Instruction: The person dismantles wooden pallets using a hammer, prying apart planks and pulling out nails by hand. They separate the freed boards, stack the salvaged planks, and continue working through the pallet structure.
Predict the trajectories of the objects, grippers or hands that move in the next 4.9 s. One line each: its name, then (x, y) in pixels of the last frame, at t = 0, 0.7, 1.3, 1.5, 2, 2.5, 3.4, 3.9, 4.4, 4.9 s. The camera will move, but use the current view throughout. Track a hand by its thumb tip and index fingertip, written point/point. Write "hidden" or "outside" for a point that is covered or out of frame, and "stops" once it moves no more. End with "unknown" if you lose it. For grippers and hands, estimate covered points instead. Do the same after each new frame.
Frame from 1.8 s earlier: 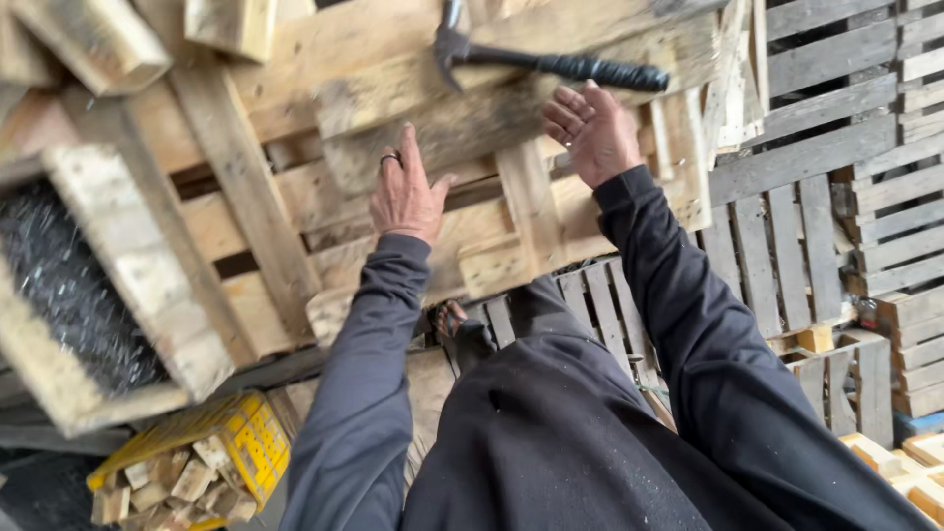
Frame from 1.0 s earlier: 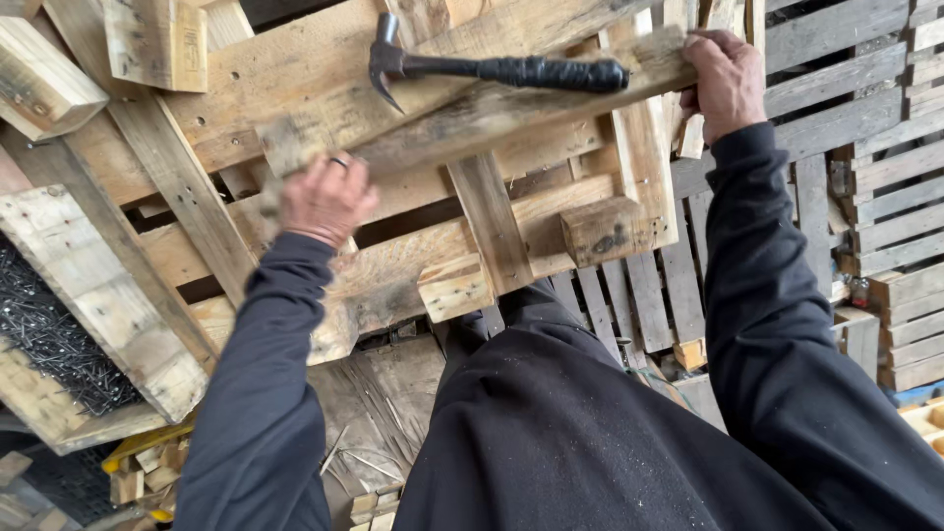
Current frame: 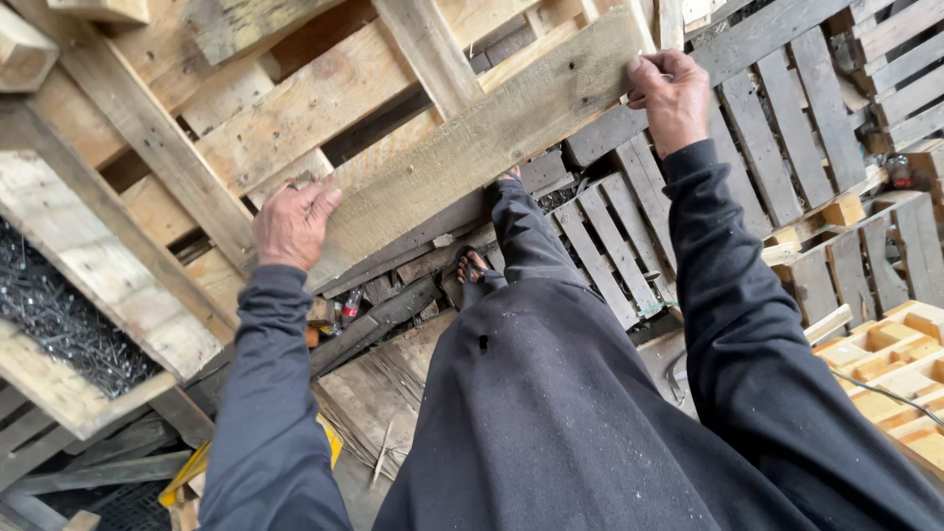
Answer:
long weathered wooden plank: (472, 150) (437, 156) (451, 157) (447, 157) (445, 169) (446, 170) (443, 169) (440, 172) (444, 160) (447, 154)
left hand: (341, 195)/(330, 203) (321, 191)/(324, 180) (546, 143)/(517, 73) (583, 135)/(535, 35) (583, 134)/(543, 57) (575, 137)/(540, 54) (572, 137)/(535, 57) (583, 133)/(542, 50) (592, 143)/(524, 32) (408, 229)/(352, 163)
right hand: (632, 62)/(632, 66) (638, 130)/(633, 127) (604, 163)/(619, 132) (591, 136)/(614, 53) (572, 118)/(555, 66) (565, 132)/(554, 70) (572, 135)/(553, 66) (569, 138)/(554, 63) (606, 129)/(588, 48) (593, 75)/(594, 74)

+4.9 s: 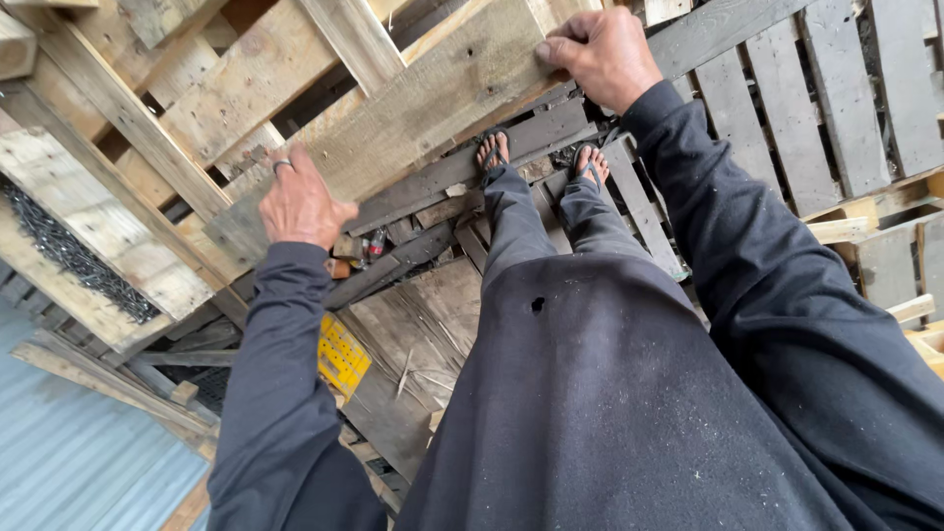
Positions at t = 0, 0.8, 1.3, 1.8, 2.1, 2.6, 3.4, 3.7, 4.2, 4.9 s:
long weathered wooden plank: (395, 130) (375, 136) (381, 137) (380, 138) (374, 141) (348, 136) stops
claw hammer with black taped handle: outside outside outside outside outside outside (616, 98) (700, 200) (643, 166) (587, 120)
steel nail: hidden hidden hidden hidden hidden hidden outside (396, 58) outside (513, 25)
left hand: (355, 208)/(291, 143) (498, 128)/(400, 16) (533, 117)/(463, 20) (542, 116)/(467, 26) (502, 82)/(436, 4) (467, 29)/outside outside (411, 52)/(431, 51) outside (508, 3)/(507, 2)
right hand: (544, 44)/(552, 40) (558, 50)/(556, 41) (543, 94)/(519, 6) (542, 96)/(519, 8) (558, 86)/(526, 9) outside (612, 174)/(620, 168) (675, 253)/(685, 252) (638, 228)/(637, 218) (592, 183)/(611, 177)

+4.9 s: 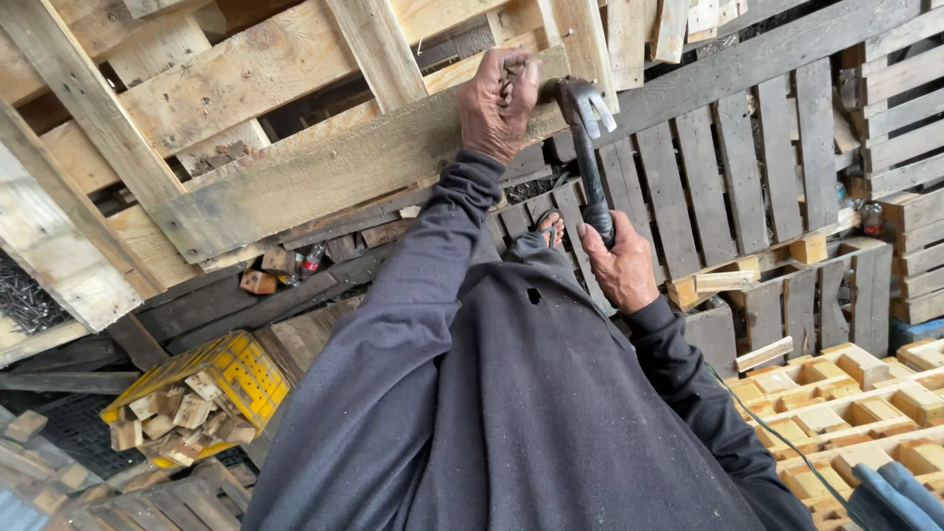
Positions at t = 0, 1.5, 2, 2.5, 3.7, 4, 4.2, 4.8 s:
claw hammer with black taped handle: (590, 174) (886, 251) (913, 212) (924, 206) (568, 186) (586, 194) (585, 197) (573, 208)
steel nail: (534, 86) (548, 68) stops
steel nail: hidden hidden hidden hidden (468, 189) (460, 155) (477, 115) (524, 113)
left hand: (526, 65)/(524, 64) (493, 64)/(495, 55) (489, 57)/(491, 48) (487, 64)/(487, 47) (438, 144)/(455, 131) (440, 140)/(462, 133) (490, 103)/(478, 88) (536, 112)/(534, 105)
right hand: (581, 226)/(593, 222) (775, 254)/(756, 233) (811, 224)/(793, 226) (853, 210)/(833, 172) (566, 216)/(580, 212) (582, 229)/(588, 236) (576, 227)/(586, 237) (571, 251)/(583, 254)

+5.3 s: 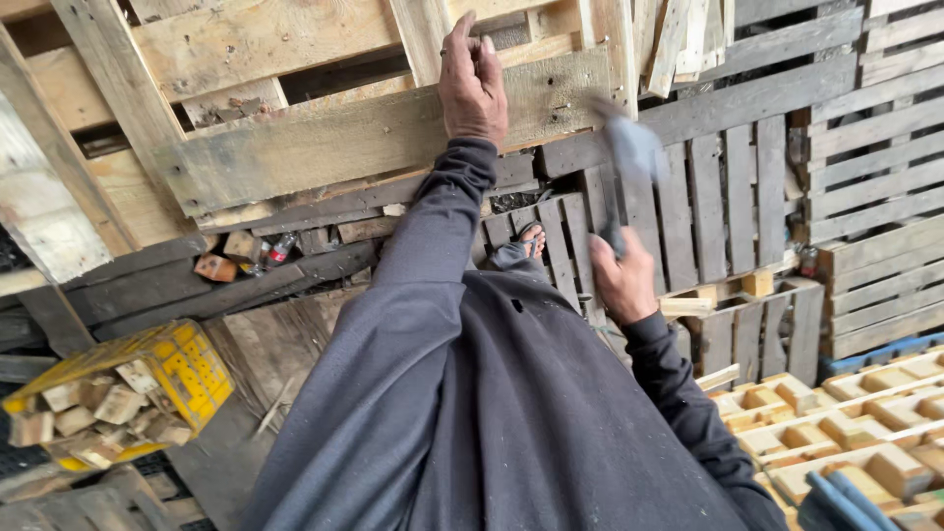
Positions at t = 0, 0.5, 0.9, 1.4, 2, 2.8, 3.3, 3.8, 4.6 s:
long weathered wooden plank: (386, 133) (386, 133) (386, 133) (386, 133) (386, 133) (396, 129) (408, 140) (431, 152) (420, 130)
claw hammer with black taped handle: (614, 199) (623, 202) (880, 311) (595, 158) (487, 73) (468, 39) (468, 39) (468, 39) hidden
pale wooden spacer block: (236, 210) (236, 210) (236, 210) (236, 210) (236, 210) (251, 211) (215, 73) (193, 60) hidden
left hand: (485, 39)/(471, 9) (485, 46)/(477, 24) (487, 44)/(480, 23) (490, 25)/(482, 17) (295, 210)/(193, 218) (266, 237)/(206, 153) (199, 102)/(180, 100) (275, 130)/(187, 69) (394, 164)/(376, 142)
right hand: (605, 234)/(611, 238) (611, 225)/(612, 226) (867, 294)/(807, 250) (591, 217)/(592, 230) (521, 135)/(538, 110) (357, 195)/(301, 135) (357, 200)/(293, 145) (484, 226)/(482, 186) (431, 164)/(421, 136)

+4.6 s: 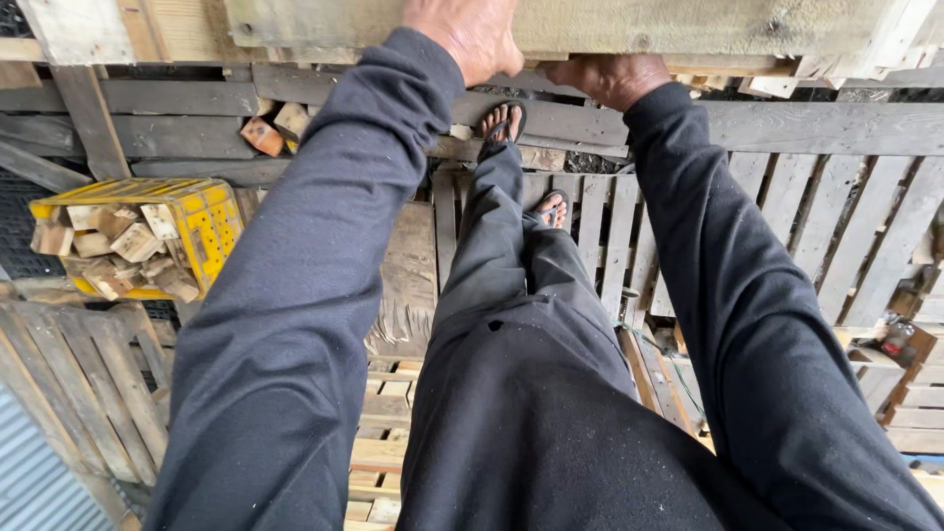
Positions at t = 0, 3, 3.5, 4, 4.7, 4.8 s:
claw hammer with black taped handle: hidden hidden (643, 174) (620, 165) (637, 150) (641, 163)
steel nail: hidden (502, 57) outside outside outside outside
left hand: (511, 57)/(499, 18) (483, 20)/(505, 32) outside outside outside outside

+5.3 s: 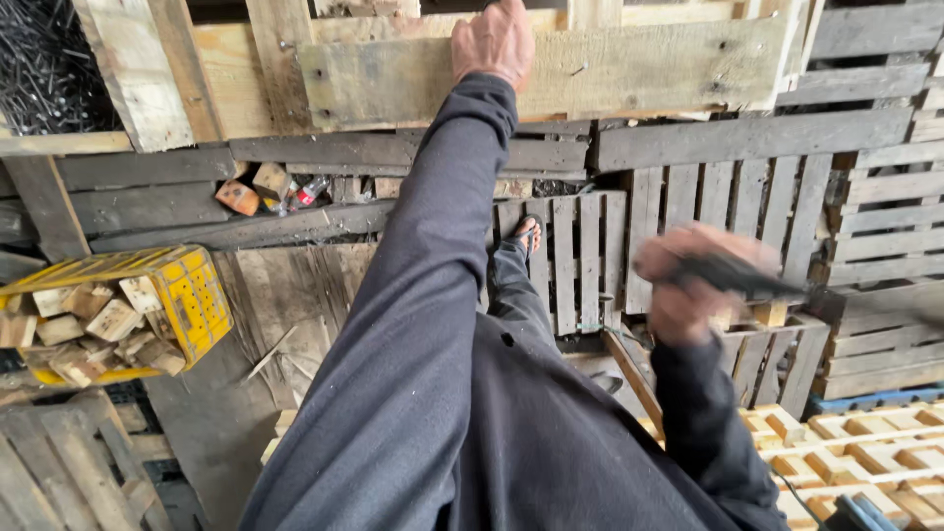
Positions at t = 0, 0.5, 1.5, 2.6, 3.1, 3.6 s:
claw hammer with black taped handle: (797, 292) (849, 333) (771, 270) outside outside outside
left hand: (514, 1)/outside outside outside/(528, 56) (185, 8)/outside unknown
right hand: (718, 304)/(686, 261) (703, 261)/(684, 239) (625, 271)/(629, 246) outside outside outside

